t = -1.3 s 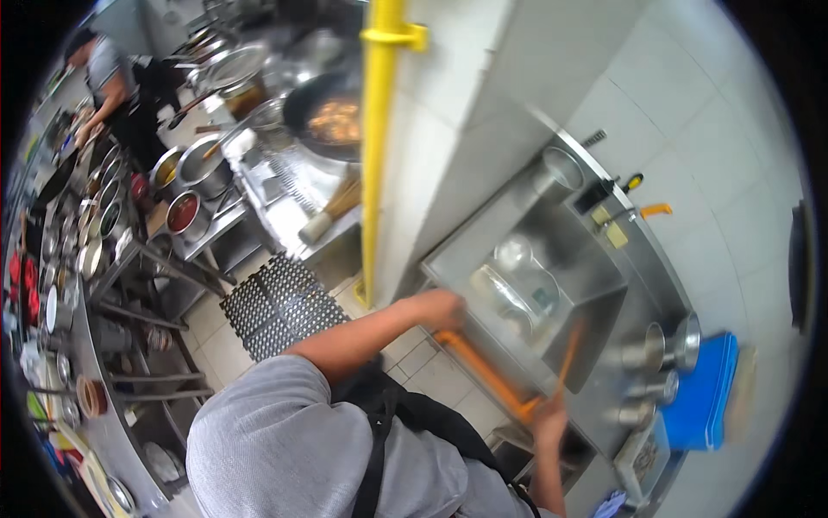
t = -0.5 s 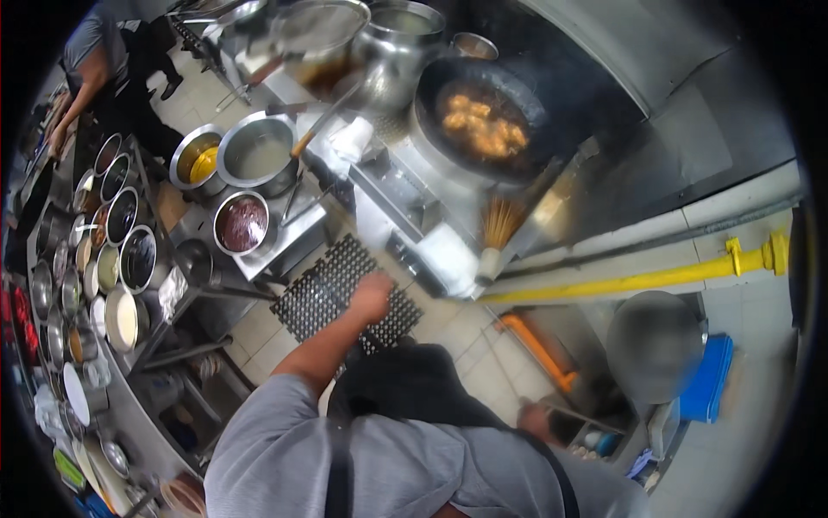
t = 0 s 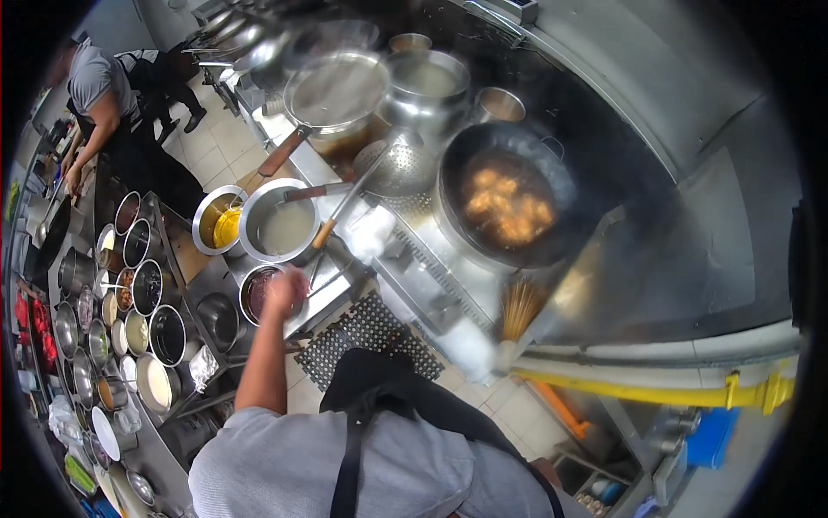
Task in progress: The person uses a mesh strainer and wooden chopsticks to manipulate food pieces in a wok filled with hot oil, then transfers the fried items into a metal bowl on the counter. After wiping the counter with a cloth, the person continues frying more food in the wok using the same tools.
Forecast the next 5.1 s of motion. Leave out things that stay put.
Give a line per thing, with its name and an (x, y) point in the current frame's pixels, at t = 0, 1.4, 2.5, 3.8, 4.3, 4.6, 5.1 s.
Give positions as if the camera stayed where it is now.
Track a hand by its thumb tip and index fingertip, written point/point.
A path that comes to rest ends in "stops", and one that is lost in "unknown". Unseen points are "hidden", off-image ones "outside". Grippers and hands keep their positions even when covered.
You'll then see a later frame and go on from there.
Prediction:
mesh strainer with wooden handle: (336, 88) (489, 100) (497, 174) (508, 195) (512, 201) (514, 208) (507, 195)
long wooden chopsticks: hidden (493, 462) (532, 245) (551, 278) (543, 271) (544, 276) (522, 276)
left hand: (298, 273)/(305, 282) (419, 139)/(418, 126) (420, 191)/(421, 187) (409, 196)/(418, 187) (407, 200)/(424, 190) (411, 199)/(427, 191) (402, 197)/(417, 186)
right hand: (525, 474)/(526, 469) outside/(477, 512) (550, 289)/(546, 294) (574, 326)/(569, 326) (560, 311)/(555, 311) (563, 318)/(559, 317) (528, 310)/(523, 312)

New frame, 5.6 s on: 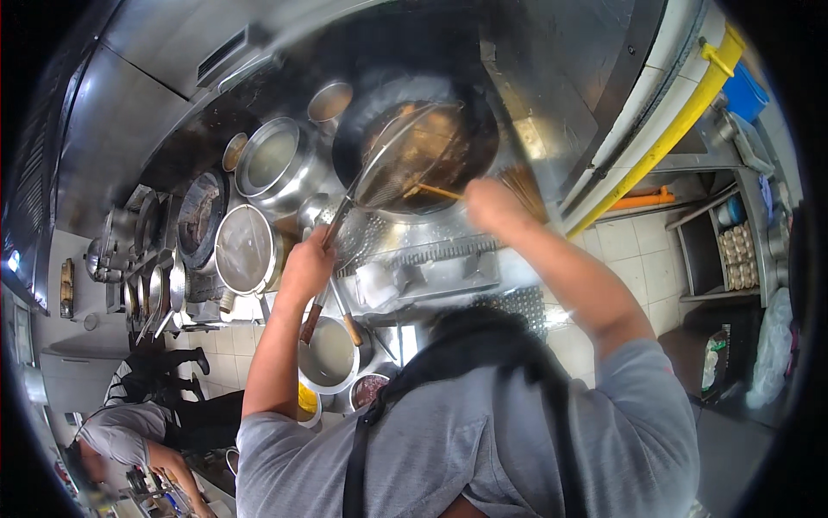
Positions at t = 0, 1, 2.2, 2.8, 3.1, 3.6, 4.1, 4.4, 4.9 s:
mesh strainer with wooden handle: (406, 153) (370, 129) (372, 160) (408, 146) (424, 147) (429, 144) (404, 143) (417, 155) (399, 150)
long wooden chopsticks: (442, 192) (460, 162) (466, 158) (508, 168) (501, 169) (500, 176) (451, 194) (473, 198) (510, 158)
left hand: (332, 254)/(330, 237) (328, 209)/(328, 198) (353, 257)/(350, 253) (365, 243)/(366, 232) (370, 243)/(372, 229) (367, 245)/(367, 230) (330, 249)/(330, 233) (335, 246)/(335, 230) (326, 234)/(327, 217)
right hand: (478, 206)/(476, 208) (493, 170)/(489, 169) (529, 174)/(528, 175) (562, 174)/(560, 172) (544, 170)/(541, 170) (527, 186)/(524, 189) (481, 208)/(477, 210) (505, 214)/(503, 215) (556, 170)/(553, 171)

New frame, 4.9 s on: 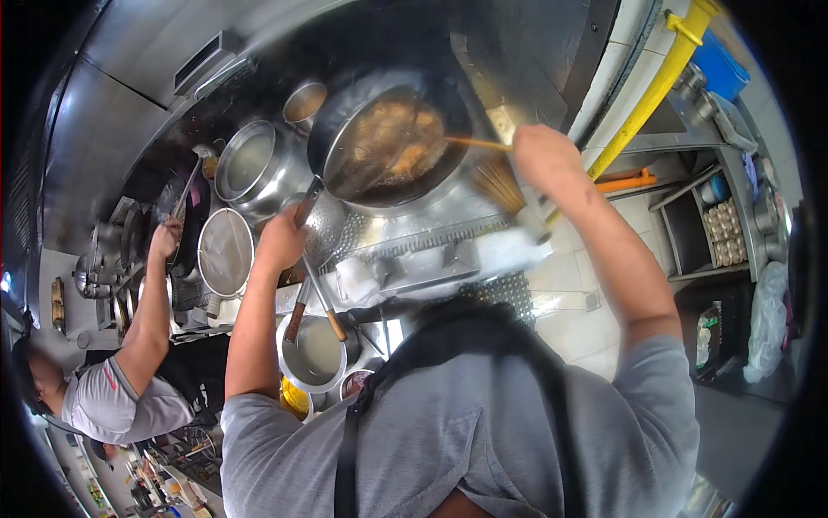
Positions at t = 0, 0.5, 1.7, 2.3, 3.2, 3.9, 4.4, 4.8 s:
mesh strainer with wooden handle: (371, 142) (330, 127) (321, 149) (321, 149) (375, 142) (395, 146) (407, 138) (412, 138)
long wooden chopsticks: (480, 142) (443, 132) (410, 143) (424, 152) (447, 150) (438, 154) (477, 162) (466, 165)
left hand: (303, 230)/(303, 213) (296, 210)/(295, 204) (316, 228)/(312, 226) (312, 238)/(309, 234) (334, 238)/(334, 234) (342, 248)/(339, 232) (352, 235)/(350, 219) (361, 245)/(359, 229)
right hand: (526, 152)/(524, 153) (474, 140)/(471, 143) (455, 153)/(452, 155) (489, 158)/(485, 159) (488, 138)/(483, 136) (467, 149)/(465, 149) (518, 168)/(518, 169) (494, 176)/(492, 177)

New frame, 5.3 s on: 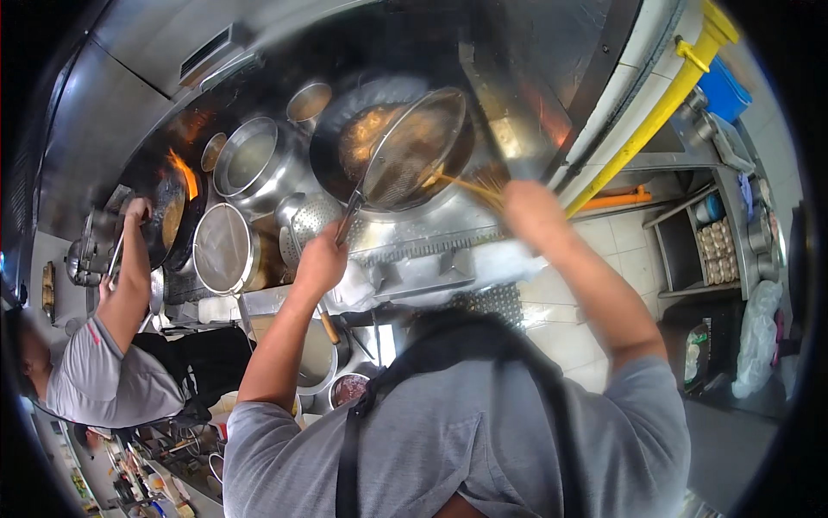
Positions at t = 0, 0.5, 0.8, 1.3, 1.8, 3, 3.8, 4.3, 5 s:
mesh strainer with wooden handle: (414, 149) (327, 121) (350, 142) (376, 142) (377, 143) (392, 138) (396, 134) (392, 135) (385, 138)
long wooden chopsticks: (474, 188) (472, 157) (456, 166) (471, 163) (482, 168) (467, 155) (464, 137) stops
pair of golden fried pieces: hidden hidden hidden (407, 157) (417, 163) (423, 163) (430, 150) (424, 157) (424, 160)
left hand: (344, 246)/(344, 225) (295, 205)/(294, 196) (310, 218)/(310, 213) (328, 216)/(327, 211) (324, 219)/(322, 214) (336, 217)/(334, 212) (343, 209)/(341, 204) (336, 210)/(335, 206) (333, 213)/(330, 210)
right hand: (518, 205)/(516, 208) (514, 168)/(513, 169) (499, 175)/(500, 175) (512, 175)/(509, 179) (537, 180)/(533, 185) (511, 163)/(510, 167) (508, 147)/(504, 149) (510, 135)/(508, 137) unknown

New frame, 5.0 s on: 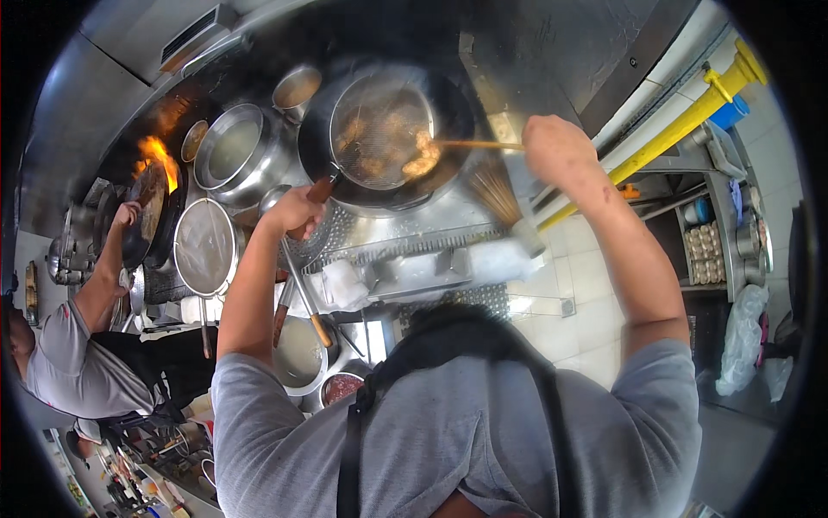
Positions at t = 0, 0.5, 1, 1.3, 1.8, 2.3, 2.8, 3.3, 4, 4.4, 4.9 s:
mesh strainer with wooden handle: (382, 131) (395, 127) (397, 131) (393, 134) (371, 139) (388, 130) (386, 136) (385, 136) (292, 158) (187, 255) (161, 254)
long wooden chopsticks: (472, 139) (471, 140) (466, 137) (456, 142) (480, 156) (472, 158) (500, 167) (493, 158) (415, 149) (269, 223) (237, 242)
pair of golden fried pieces: (423, 155) (426, 157) (428, 157) (421, 160) (423, 160) (431, 160) (442, 160) (429, 132) (319, 135) (225, 221) (219, 253)
left hand: (324, 210)/(321, 208) (329, 215)/(332, 202) (338, 223)/(337, 216) (340, 227)/(339, 220) (335, 237)/(335, 229) (339, 233)/(340, 217) (354, 224)/(351, 220) (356, 223)/(365, 221) (302, 259)/(308, 254) (219, 342)/(222, 343) (207, 336)/(198, 332)

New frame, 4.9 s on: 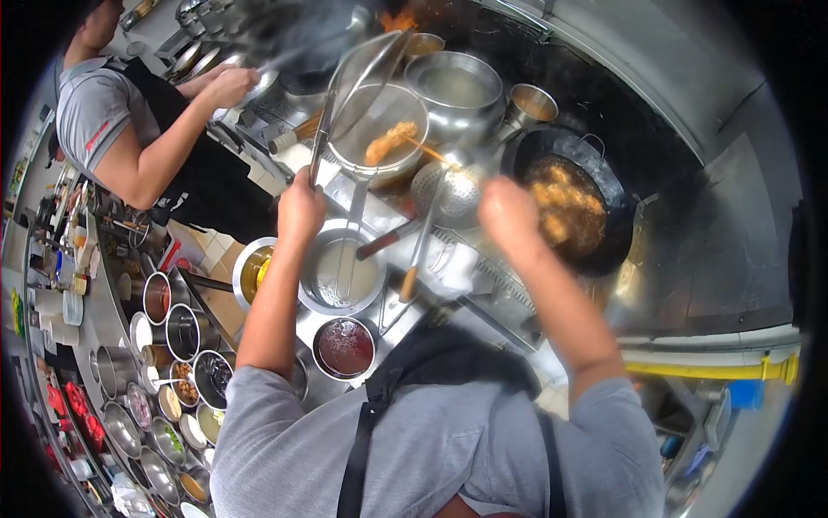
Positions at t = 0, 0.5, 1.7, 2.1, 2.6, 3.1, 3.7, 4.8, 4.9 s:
mesh strainer with wooden handle: (362, 88) (396, 97) (570, 200) (572, 201) (578, 198) (590, 206) (588, 213) (597, 214) (599, 217)
long wooden chopsticks: (442, 159) (521, 184) (639, 271) (627, 264) (635, 250) (626, 256) (625, 264) (640, 279) (640, 277)
clump of golden fried pieces: hidden hidden (586, 233) (587, 234) (589, 232) (592, 239) (590, 247) stops
left hand: (320, 190)/(313, 177) (332, 204)/(329, 186) (509, 234)/(508, 232) (509, 234)/(507, 232) (509, 234)/(507, 230) (516, 235)/(513, 231) (508, 241)/(506, 234) (522, 241)/(523, 233) (524, 243)/(525, 236)
right hand: (489, 198)/(487, 198) (578, 243)/(570, 236) (659, 316)/(655, 313) (649, 301)/(643, 302) (658, 285)/(653, 285) (642, 279)/(638, 277) (633, 303)/(628, 304) (662, 318)/(659, 319) (659, 313)/(655, 315)

